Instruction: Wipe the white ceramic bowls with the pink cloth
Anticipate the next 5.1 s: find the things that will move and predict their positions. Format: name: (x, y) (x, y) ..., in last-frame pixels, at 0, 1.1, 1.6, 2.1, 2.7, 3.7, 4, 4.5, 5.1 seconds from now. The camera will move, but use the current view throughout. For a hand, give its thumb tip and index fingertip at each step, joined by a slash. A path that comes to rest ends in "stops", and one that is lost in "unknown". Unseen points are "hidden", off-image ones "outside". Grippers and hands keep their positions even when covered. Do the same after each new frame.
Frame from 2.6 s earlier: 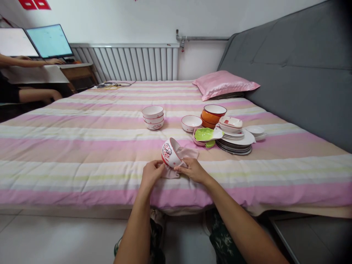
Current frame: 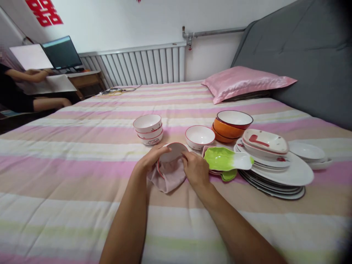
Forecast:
pink cloth: (169, 177) (171, 182) (171, 178) (165, 181) (165, 182) (163, 178) (163, 178) (162, 178) (167, 183)
right hand: (185, 157)/(181, 152) (182, 163)/(183, 162) (182, 156)/(180, 152) (169, 169)/(165, 169) (168, 174)/(166, 173) (166, 170)/(169, 159) (165, 170)/(169, 158) (164, 171)/(162, 155) (166, 174)/(167, 183)

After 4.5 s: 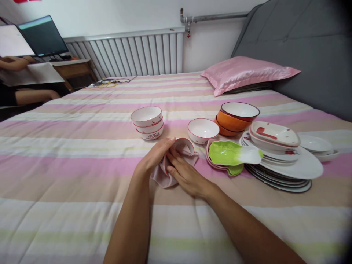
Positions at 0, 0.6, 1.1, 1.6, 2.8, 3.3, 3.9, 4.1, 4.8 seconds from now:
white ceramic bowl with red rim: (180, 150) (178, 153) (178, 154) (177, 155) (173, 155) (157, 152) (176, 164) (176, 169) (178, 174)
pink cloth: (166, 175) (171, 181) (173, 180) (175, 180) (179, 167) (186, 153) (197, 149) (181, 151) (178, 152)
left hand: (176, 138)/(181, 144) (174, 136)/(179, 146) (176, 136)/(181, 145) (177, 138)/(180, 144) (175, 149)/(181, 140) (148, 141)/(154, 136) (176, 149)/(179, 149) (179, 153)/(184, 148) (178, 169)/(182, 160)
right hand: (168, 168)/(164, 150) (169, 171)/(171, 180) (176, 168)/(177, 159) (183, 160)/(178, 158) (194, 146)/(190, 144) (211, 142)/(209, 135) (198, 145)/(194, 138) (183, 152)/(179, 139) (186, 154)/(174, 145)

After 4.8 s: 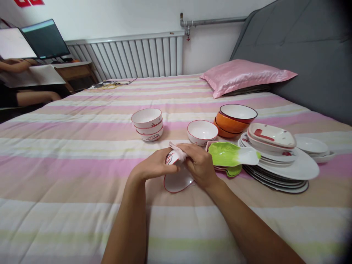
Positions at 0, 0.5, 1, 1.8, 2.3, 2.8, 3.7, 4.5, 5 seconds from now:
white ceramic bowl with red rim: (178, 175) (177, 170) (176, 165) (172, 167) (175, 171) (177, 160) (183, 141) (176, 138) (188, 139)
pink cloth: (178, 153) (185, 151) (187, 152) (187, 161) (190, 161) (187, 164) (182, 170) (179, 167) (182, 172)
left hand: (178, 170)/(182, 161) (176, 164)/(183, 155) (173, 174)/(176, 152) (175, 152)/(178, 149) (179, 153)/(184, 149) (176, 168)/(179, 141) (178, 148)/(176, 130) (165, 144)/(166, 126) (183, 153)/(181, 123)
right hand: (185, 155)/(174, 146) (187, 153)/(179, 146) (191, 154)/(187, 153) (189, 157)/(182, 148) (189, 156)/(182, 147) unknown

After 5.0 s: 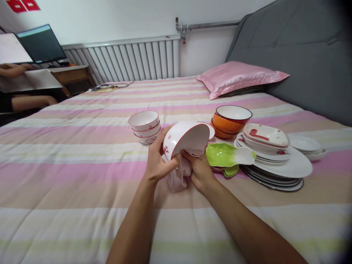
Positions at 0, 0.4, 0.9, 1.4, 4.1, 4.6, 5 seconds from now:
white ceramic bowl with red rim: (185, 142) (183, 142) (178, 151) (171, 162) (150, 137) (144, 137) (140, 136)
pink cloth: (179, 174) (179, 174) (181, 173) (182, 175) (174, 175) (194, 162) (174, 170)
left hand: (180, 155)/(177, 126) (177, 157)/(174, 127) (168, 162)/(173, 135) (162, 166)/(172, 145) (136, 135)/(141, 135) unknown
right hand: (181, 150)/(186, 144) (182, 151)/(184, 146) (183, 152)/(182, 148) (181, 158)/(178, 150) (179, 167)/(174, 161) (182, 179)/(174, 171) (159, 190)/(147, 168)

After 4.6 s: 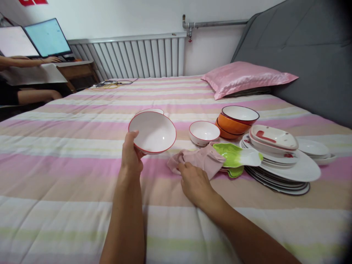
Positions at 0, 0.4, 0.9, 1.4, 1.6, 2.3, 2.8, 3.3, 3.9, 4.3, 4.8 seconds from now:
white ceramic bowl with red rim: (151, 133) (147, 132) (170, 150) (171, 156) (172, 158) (174, 155) stops
pink cloth: (199, 161) (180, 167) (176, 177) (172, 178) (172, 181) (161, 183) (162, 182) (162, 182) (161, 185) stops
right hand: (187, 177)/(178, 169) (164, 187)/(153, 165) (203, 185)/(199, 171) (206, 161)/(198, 159) (197, 155)/(190, 152) (177, 176)/(169, 167) (176, 174)/(169, 155) (177, 175)/(173, 155) (175, 178)/(168, 180) (174, 181)/(162, 182) (174, 180)/(161, 173)

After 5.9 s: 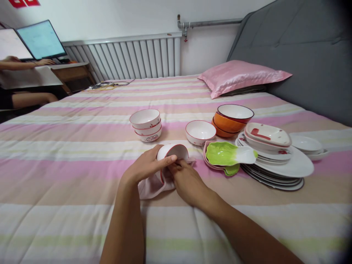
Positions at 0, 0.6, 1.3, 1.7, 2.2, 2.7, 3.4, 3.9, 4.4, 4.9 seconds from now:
right hand: (176, 176)/(166, 163) (173, 179)/(159, 172) (171, 176)/(161, 162) (177, 175)/(166, 158) (172, 178)/(163, 177) (165, 177)/(153, 176) (172, 176)/(164, 177) (175, 173)/(171, 157) (172, 170)/(160, 161) (168, 177)/(159, 179)

